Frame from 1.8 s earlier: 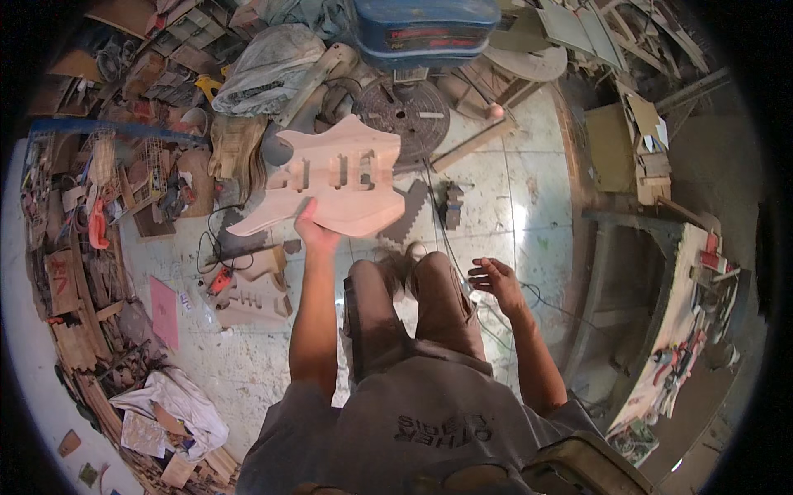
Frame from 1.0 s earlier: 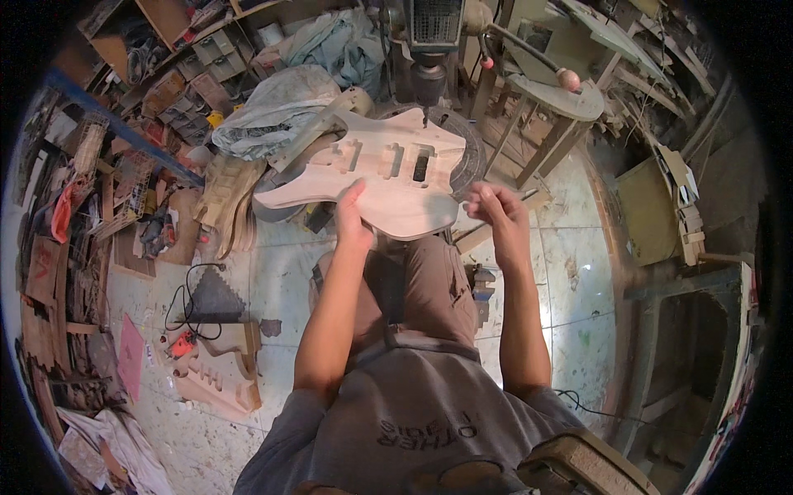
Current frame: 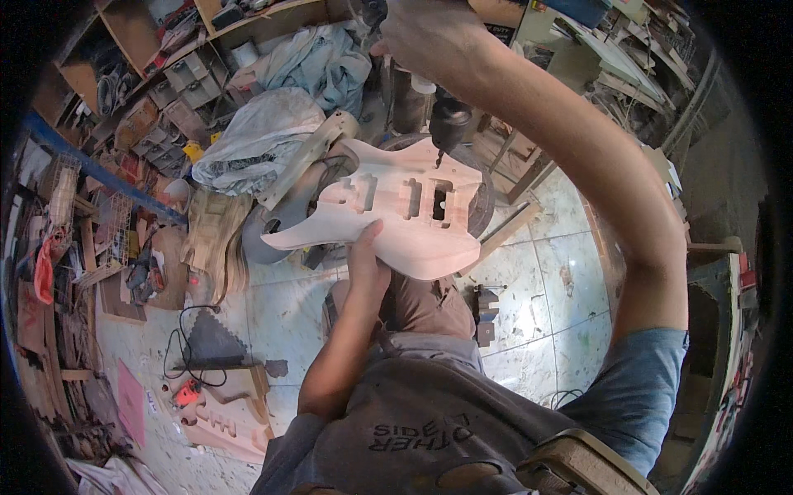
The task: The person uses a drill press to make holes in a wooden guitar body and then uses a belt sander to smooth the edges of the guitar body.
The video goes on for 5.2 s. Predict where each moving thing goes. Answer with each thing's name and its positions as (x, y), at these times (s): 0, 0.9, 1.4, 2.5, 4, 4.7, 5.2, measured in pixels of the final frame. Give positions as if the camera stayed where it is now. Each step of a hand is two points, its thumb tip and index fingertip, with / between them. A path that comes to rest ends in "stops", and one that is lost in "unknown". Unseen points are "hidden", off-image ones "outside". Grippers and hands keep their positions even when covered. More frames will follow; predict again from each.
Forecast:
drill press feed handle: (558, 95) (558, 95) (558, 95) (558, 95) (543, 33) (544, 57) (544, 58)
left hand: (373, 223)/(374, 213) (336, 215)/(346, 208) (338, 213)/(348, 206) stops
right hand: (413, 43)/(410, 30) (608, 10)/(595, 4) (537, 69)/(521, 72) (491, 89)/(444, 86) (586, 4)/outside (603, 64)/(622, 55) (596, 69)/(620, 59)

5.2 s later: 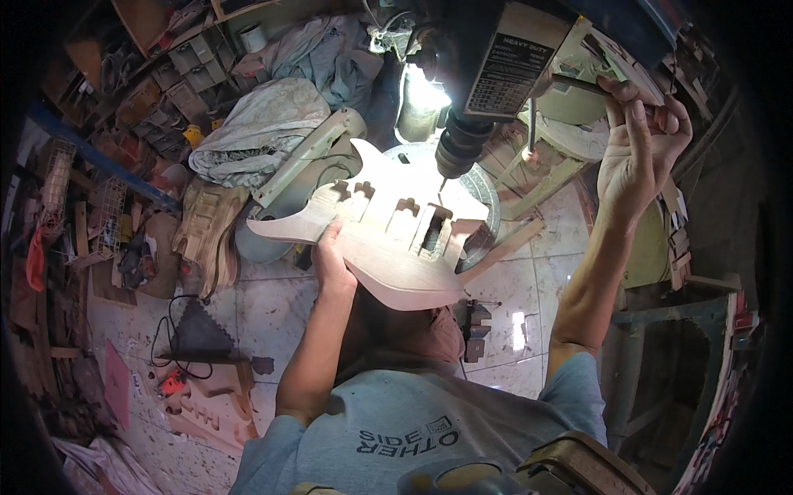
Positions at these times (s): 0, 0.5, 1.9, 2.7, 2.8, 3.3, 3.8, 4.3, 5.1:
wooden guitar body: (385, 228) (384, 228) (381, 230) (380, 229) (379, 230) (367, 227) stops
drill press feed handle: (576, 83) (577, 87) (573, 112) (583, 63) (582, 60) (590, 88) (586, 110) (580, 115) (572, 126)
left hand: (338, 222)/(339, 209) (335, 221)/(338, 210) (334, 224)/(338, 215) (333, 223)/(334, 214) (335, 227)/(334, 216) (324, 227)/(326, 214) stops
right hand: (634, 106)/(660, 99) (623, 112)/(655, 107) (601, 169)/(630, 172) (650, 41)/(642, 43) (641, 37)/(634, 38) (648, 94)/(647, 95) (633, 138)/(636, 144) (620, 152)/(626, 157) (595, 174)/(600, 176)

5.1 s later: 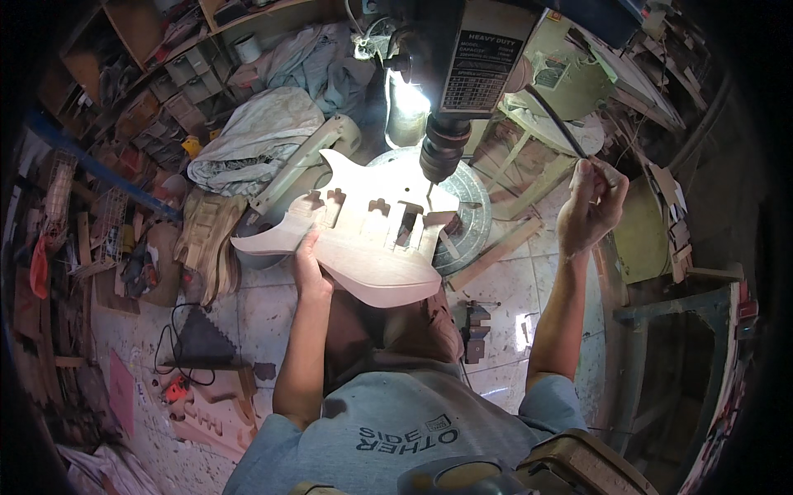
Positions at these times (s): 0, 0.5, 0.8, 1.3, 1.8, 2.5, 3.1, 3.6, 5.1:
wooden guitar body: (358, 230) (361, 231) (359, 231) (368, 238) (370, 239) (371, 241) (371, 239) (370, 240) (307, 260)
drill press feed handle: (554, 118) (541, 129) (556, 124) (559, 51) (553, 66) (546, 98) (542, 101) (515, 80) hidden
left hand: (313, 229)/(316, 219) (312, 229)/(315, 220) (313, 228)/(318, 219) (322, 234)/(324, 224) (325, 236)/(325, 227) (325, 236)/(326, 229) (325, 237)/(327, 228) (320, 237)/(324, 229) (259, 272)/(269, 249)
right hand: (581, 164)/(586, 167) (545, 178)/(554, 178) (587, 168)/(591, 167) (613, 31)/(607, 29) (610, 79)/(611, 87) (582, 141)/(588, 147) (572, 149)/(576, 151) (503, 139)/(509, 139) (370, 15)/outside

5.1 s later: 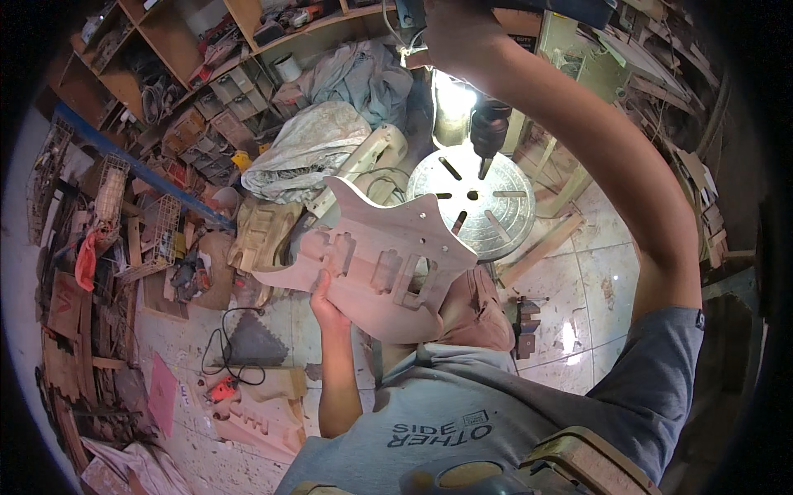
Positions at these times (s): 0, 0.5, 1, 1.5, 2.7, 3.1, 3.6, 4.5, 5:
wooden guitar body: (369, 261) (348, 304) (378, 316) (414, 357) hidden hidden hidden hidden hidden
left hand: (323, 272)/(332, 252) (307, 318)/(318, 299) (330, 334)/(343, 315) (329, 368)/(358, 350) (642, 482)/(633, 454) outside/(650, 472) unknown
right hand: (413, 34)/(430, 4) (480, 169)/(491, 165) (487, 255)/(513, 226) (485, 267)/(481, 293) unknown

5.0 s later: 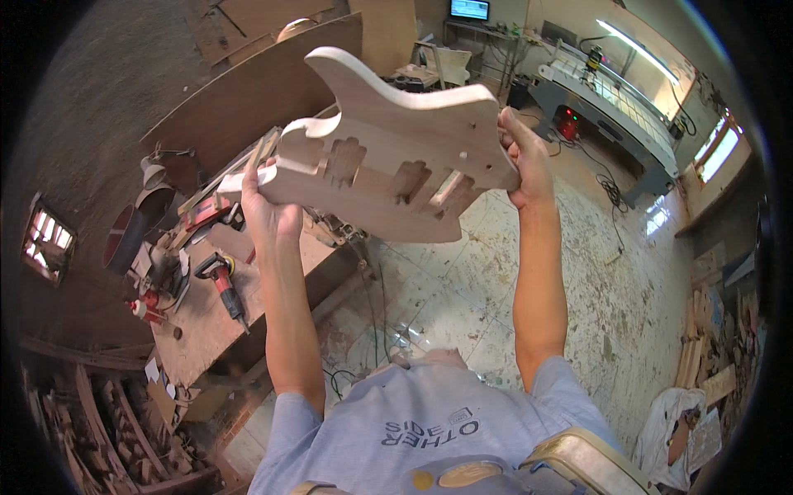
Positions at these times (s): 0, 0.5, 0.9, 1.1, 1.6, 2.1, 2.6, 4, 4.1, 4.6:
wooden guitar body: (387, 158) (374, 139) (352, 144) (345, 165) (336, 186) (306, 200) (325, 186) (304, 211) (303, 212) (330, 189)
left hand: (249, 166)/(262, 159) (247, 143)/(271, 129) (237, 157)/(258, 145) (248, 174)/(257, 176) (254, 202)/(257, 204) (233, 233)/(227, 243) (265, 198)/(254, 204) (285, 213)/(268, 227) (285, 214)/(265, 221) (318, 187)/(295, 190)
right hand: (512, 108)/(486, 116) (470, 96)/(460, 99) (417, 122)/(405, 118) (405, 135)/(394, 123) (385, 150)/(378, 144) (353, 158)/(351, 155) (380, 155)/(376, 152) (348, 169)/(340, 165) (348, 169)/(339, 165) (379, 152)/(372, 148)

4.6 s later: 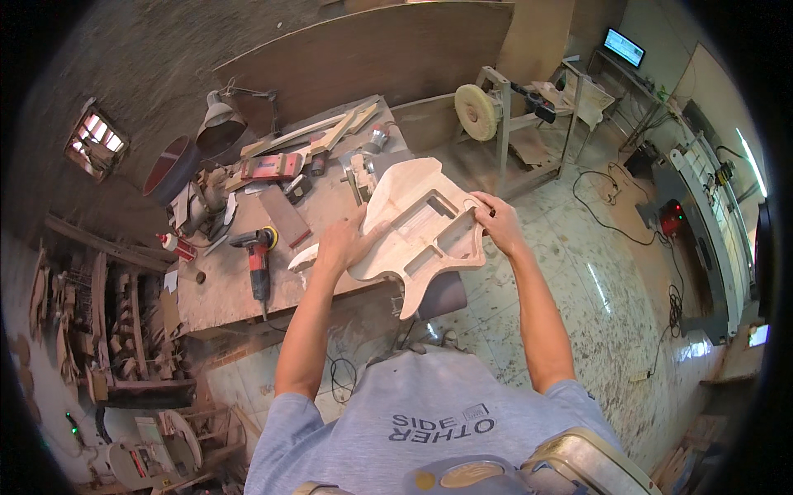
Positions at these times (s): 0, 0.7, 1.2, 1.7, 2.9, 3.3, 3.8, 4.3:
wooden guitar body: (403, 230) (420, 166) (411, 215) (408, 222) (399, 227) (363, 236) (383, 231) (367, 239)
left hand: (388, 227)/(363, 210) (351, 200)/(332, 181) (352, 265)/(334, 239) (360, 276)/(339, 256) (360, 290)/(339, 269) (324, 301)/(299, 269) (333, 293)/(313, 253) (313, 299)/(293, 258)
right hand: (478, 210)/(472, 197) (533, 111)/(495, 99) (477, 161)/(472, 166) (450, 168)/(451, 173) (439, 167)/(439, 166) (401, 175)/(402, 173) (422, 174)/(422, 173) (411, 185)/(414, 182)

